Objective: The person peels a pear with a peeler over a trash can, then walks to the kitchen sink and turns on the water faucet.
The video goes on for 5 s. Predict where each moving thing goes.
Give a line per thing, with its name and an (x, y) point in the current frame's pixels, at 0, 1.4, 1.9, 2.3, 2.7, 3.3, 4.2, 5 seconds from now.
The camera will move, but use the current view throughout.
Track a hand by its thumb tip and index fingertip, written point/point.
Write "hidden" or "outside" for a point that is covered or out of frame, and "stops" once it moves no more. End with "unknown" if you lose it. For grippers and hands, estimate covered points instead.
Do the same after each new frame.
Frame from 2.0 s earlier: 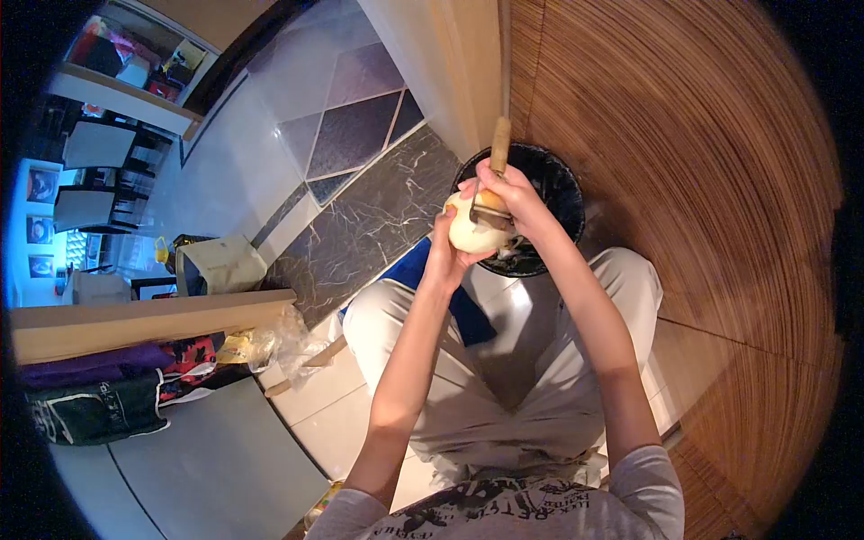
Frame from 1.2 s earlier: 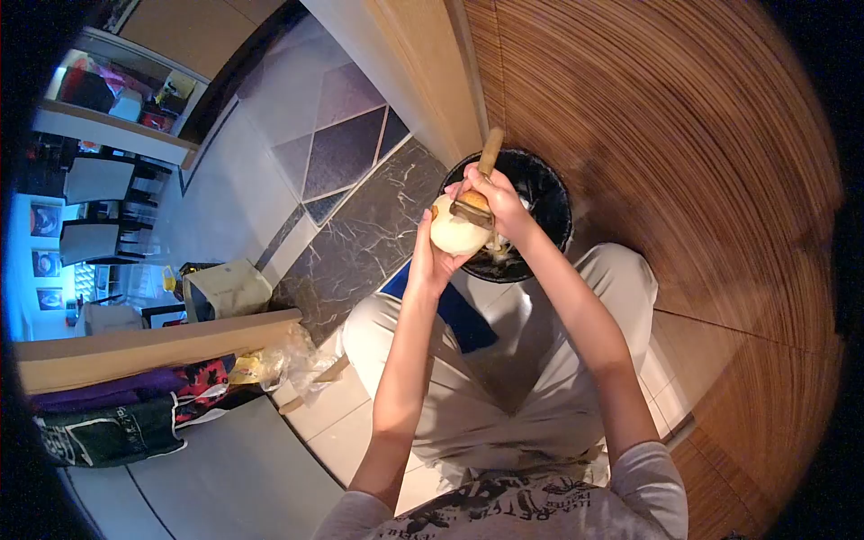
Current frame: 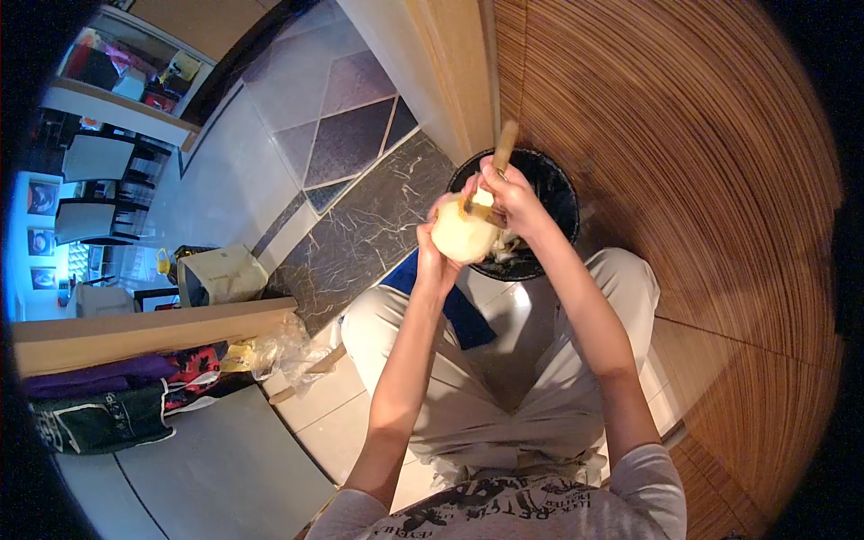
wooden-handled peeler: (497, 167) (509, 155) (491, 168) (498, 175) (492, 164) (500, 171) (516, 171) (525, 165)
left hand: (430, 216)/(449, 195) (425, 208)/(456, 198) (434, 216)/(448, 199) (433, 219)/(431, 191) (444, 222)/(454, 194) (449, 231)/(434, 194) (480, 230)/(448, 196) (423, 213)/(441, 193)
right hand: (485, 162)/(480, 171) (496, 153)/(487, 157) (476, 169)/(472, 169) (491, 162)/(481, 172) (478, 163)/(473, 176) (492, 158)/(477, 174) (513, 157)/(501, 166) (522, 151)/(509, 160)

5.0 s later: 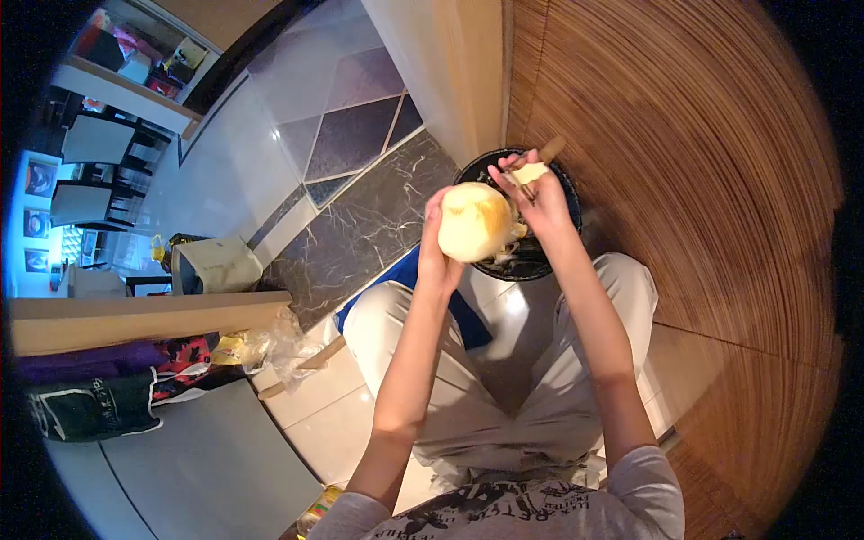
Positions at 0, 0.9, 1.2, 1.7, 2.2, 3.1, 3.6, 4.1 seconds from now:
wooden-handled peeler: (535, 166) (518, 170) (531, 165) (564, 146) (504, 166) (517, 167) stops
left hand: (434, 207)/(451, 188) (465, 222)/(460, 196) (455, 227)/(461, 193) (429, 207)/(465, 193) (438, 212)/(482, 199) (495, 246)/(454, 184) (486, 250)/(451, 195) (509, 251)/(464, 203)
right hand: (533, 152)/(520, 160) (505, 166)/(502, 173) (516, 165)/(515, 164) (545, 139)/(539, 138) (487, 174)/(489, 169) (503, 162)/(501, 166) stops

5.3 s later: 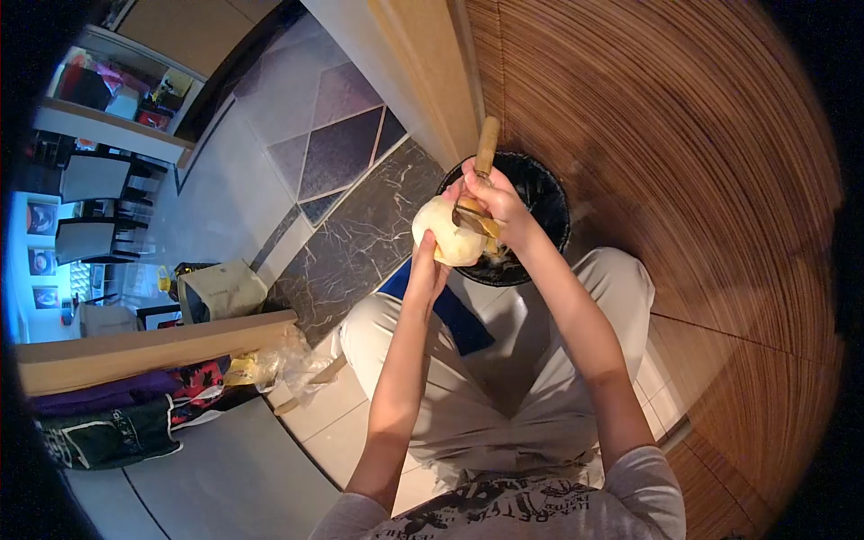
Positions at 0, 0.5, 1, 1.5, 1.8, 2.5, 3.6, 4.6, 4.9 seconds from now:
peeled pear: (448, 231) (450, 231) (458, 232) (446, 223) (448, 226) (464, 235) (482, 246) (440, 227) (455, 234)
wooden-handled peeler: (481, 173) (485, 173) (488, 169) (496, 169) (483, 171) (486, 171) (502, 168) (488, 168) (490, 177)
left hand: (426, 229)/(441, 213) (474, 249)/(412, 214) (458, 253)/(426, 209) (425, 229)/(427, 210) (423, 222)/(449, 209) (472, 260)/(438, 210) (487, 267)/(473, 238) (454, 242)/(409, 208) (468, 252)/(429, 216)
right hand: (472, 169)/(464, 173) (478, 168)/(465, 174) (479, 167)/(465, 175) (491, 159)/(469, 168) (476, 167)/(467, 171) (477, 171)/(467, 172) (492, 155)/(480, 166) (479, 165)/(461, 172) (480, 167)/(468, 174)

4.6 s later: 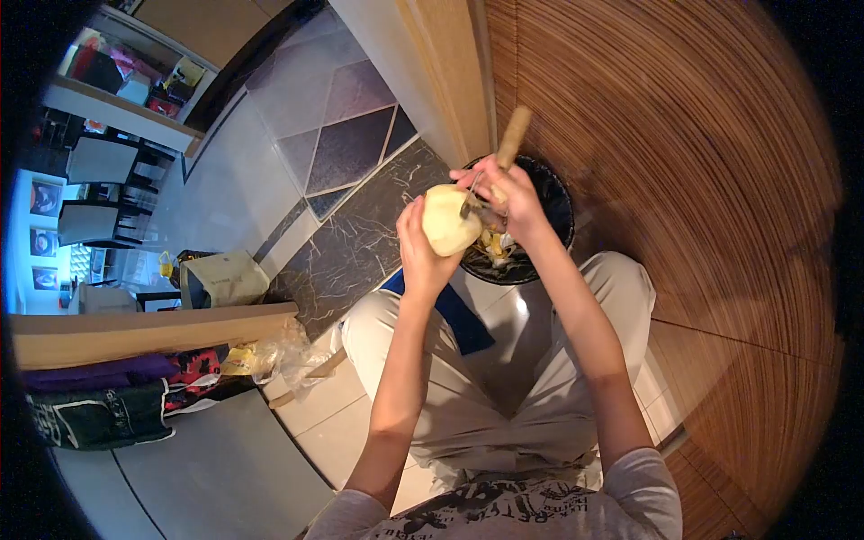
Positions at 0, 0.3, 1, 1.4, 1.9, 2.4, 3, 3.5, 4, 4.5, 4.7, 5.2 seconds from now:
peeled pear: (451, 220) (465, 227) (399, 215) (399, 226) (337, 437) hidden hidden hidden hidden hidden hidden hidden
wooden-handled peeler: (501, 165) (500, 175) (510, 168) (479, 199) hidden hidden hidden hidden hidden hidden hidden hidden
left hand: (463, 236)/(422, 199) (476, 247)/(441, 208) (409, 234)/(365, 208) (402, 250)/(375, 222) (321, 480)/(313, 406) unknown
right hand: (492, 161)/(475, 167) (491, 165)/(480, 172) (496, 165)/(484, 166) (489, 193)/(493, 190) unknown

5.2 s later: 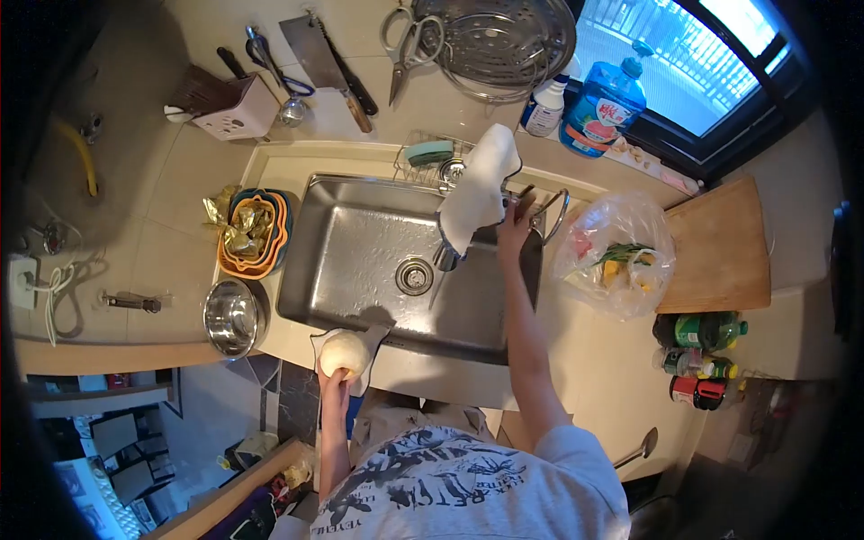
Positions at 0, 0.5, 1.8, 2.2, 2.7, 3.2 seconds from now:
peeled pear: (344, 356) (338, 357) (328, 329) (331, 324) (328, 327) (323, 338)
wooden-handled peeler: (522, 207) (446, 270) (424, 313) (434, 316) hidden hidden
chrome faucet handle: (514, 200) (529, 211) hidden hidden (531, 231) (544, 210)
left hand: (343, 369)/(330, 347) (336, 371)/(325, 350) (324, 342)/(319, 323) (326, 336)/(323, 318) (324, 340)/(319, 318) (319, 350)/(318, 331)
right hand: (511, 203)/(513, 208) (435, 257)/(436, 258) (425, 324)/(413, 315) (433, 326)/(423, 319) (496, 237)/(506, 223) (511, 211)/(534, 195)

